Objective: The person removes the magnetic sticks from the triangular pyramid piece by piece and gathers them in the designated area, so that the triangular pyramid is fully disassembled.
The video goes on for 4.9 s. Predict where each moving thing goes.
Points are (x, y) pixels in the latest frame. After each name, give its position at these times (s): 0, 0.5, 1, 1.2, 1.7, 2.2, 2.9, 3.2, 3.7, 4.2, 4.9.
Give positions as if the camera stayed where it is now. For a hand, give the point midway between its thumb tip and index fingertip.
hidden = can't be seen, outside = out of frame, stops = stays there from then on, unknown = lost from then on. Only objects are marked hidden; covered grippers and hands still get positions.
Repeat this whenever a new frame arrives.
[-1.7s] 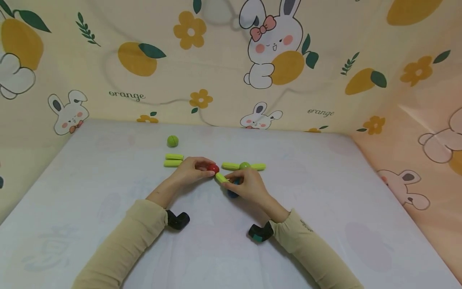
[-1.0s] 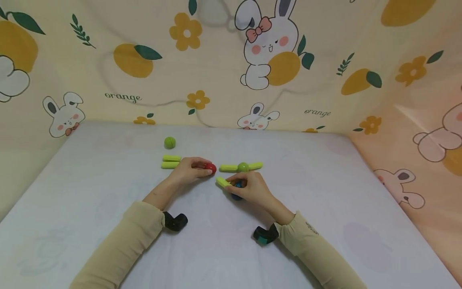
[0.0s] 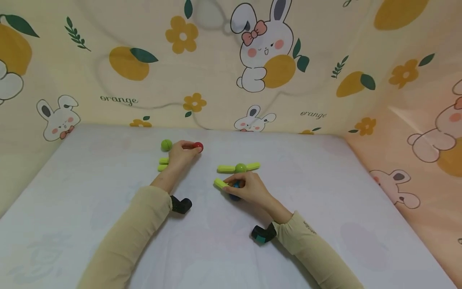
yellow-green magnetic stick: (222, 185) (221, 185) (221, 185) (222, 185) (222, 186) (222, 186) (222, 183) (221, 183) (217, 183) (212, 183) (211, 184)
dark blue magnetic ball: (235, 195) (235, 194) (235, 194) (235, 193) (235, 192) (233, 193) (233, 192) (233, 192) (230, 190) (227, 186) (226, 185)
yellow-green magnetic stick: (226, 169) (226, 169) (226, 169) (226, 169) (226, 169) (226, 169) (226, 169) (226, 169) (228, 166) (231, 165) (234, 164)
yellow-green magnetic stick: (253, 166) (253, 166) (253, 166) (253, 166) (253, 166) (253, 166) (253, 166) (253, 166) (254, 169) (258, 171) (260, 174)
left hand: (201, 147) (199, 143) (199, 145) (199, 145) (202, 150) (214, 166) (223, 178) (223, 179) (218, 180) (212, 182) (211, 183)

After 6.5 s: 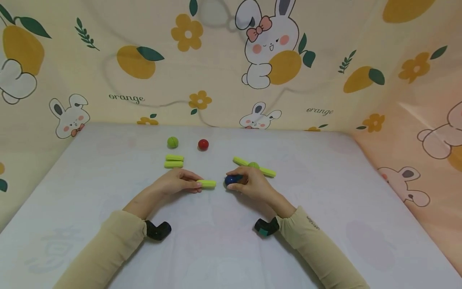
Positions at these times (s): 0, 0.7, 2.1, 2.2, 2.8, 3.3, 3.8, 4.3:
yellow-green magnetic stick: (206, 184) (197, 180) (178, 169) (177, 169) (172, 171) stops
left hand: (206, 184) (197, 180) (177, 170) (176, 170) (171, 170) (172, 170) (171, 169) (169, 166)

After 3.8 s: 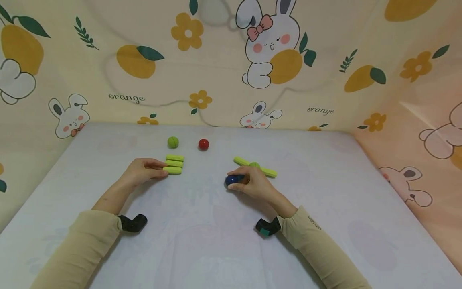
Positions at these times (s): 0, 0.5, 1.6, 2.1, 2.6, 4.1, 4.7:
dark blue magnetic ball: (230, 181) (231, 182) (230, 181) (230, 181) (224, 178) (218, 180) (217, 174)
yellow-green magnetic stick: (269, 173) (269, 175) hidden hidden hidden (266, 182) (269, 182)
left hand: (171, 169) (169, 166) (191, 165) (199, 167) (210, 171) (223, 179) (221, 174)
right hand: (233, 181) (233, 181) (244, 176) (243, 177) (238, 175) stops

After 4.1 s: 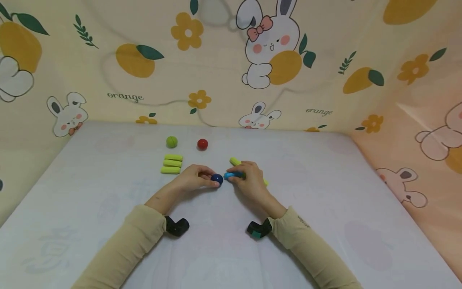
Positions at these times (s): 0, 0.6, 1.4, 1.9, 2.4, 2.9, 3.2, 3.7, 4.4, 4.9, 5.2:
dark blue magnetic ball: (217, 180) (216, 174) (212, 163) (211, 155) stops
yellow-green magnetic stick: (237, 163) (238, 163) (238, 164) (237, 164) (237, 163) (237, 163) (237, 164) (236, 164) (234, 166) (227, 170) (223, 173)
light blue magnetic stick: (232, 175) (234, 176) (234, 177) (234, 177) (234, 177) (234, 177) (234, 176) (234, 177) (232, 179) (227, 184) (226, 187)
green magnetic ball: hidden hidden hidden hidden hidden hidden hidden hidden (246, 175) (239, 177) (236, 178)
yellow-green magnetic stick: (265, 182) (267, 182) (267, 183) (267, 182) (267, 183) (267, 183) (265, 181) (262, 179) (256, 175) (250, 177) (248, 178)
left hand: (222, 179) (220, 174) (217, 162) (215, 154) (212, 152) (212, 153) (210, 156) (210, 163) (216, 172) stops
right hand: (232, 175) (234, 175) (234, 177) (234, 177) (234, 177) (234, 177) (234, 176) (243, 170) (246, 173) (240, 176) (238, 178)

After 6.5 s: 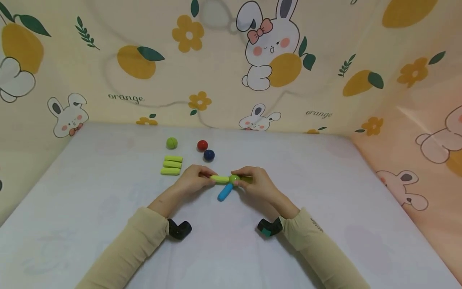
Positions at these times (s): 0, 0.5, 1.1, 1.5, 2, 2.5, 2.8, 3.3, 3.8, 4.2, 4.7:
yellow-green magnetic stick: (220, 179) (220, 179) (215, 179) (208, 181) (195, 182) (179, 178) (177, 177) (171, 177) stops
left hand: (219, 179) (220, 178) (215, 179) (208, 180) (195, 182) (181, 177) (178, 176) (171, 176) (170, 173) (170, 173) (172, 170)

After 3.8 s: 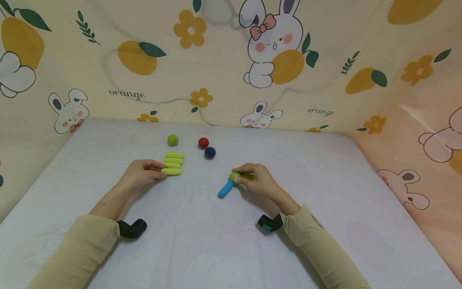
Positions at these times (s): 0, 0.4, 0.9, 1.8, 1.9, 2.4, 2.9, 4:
light blue magnetic stick: (226, 189) (226, 189) (224, 188) (222, 183) (221, 182) (220, 179) stops
left hand: (171, 170) (171, 171) (173, 167) (197, 171) (198, 171) (206, 173) (217, 176) (224, 177)

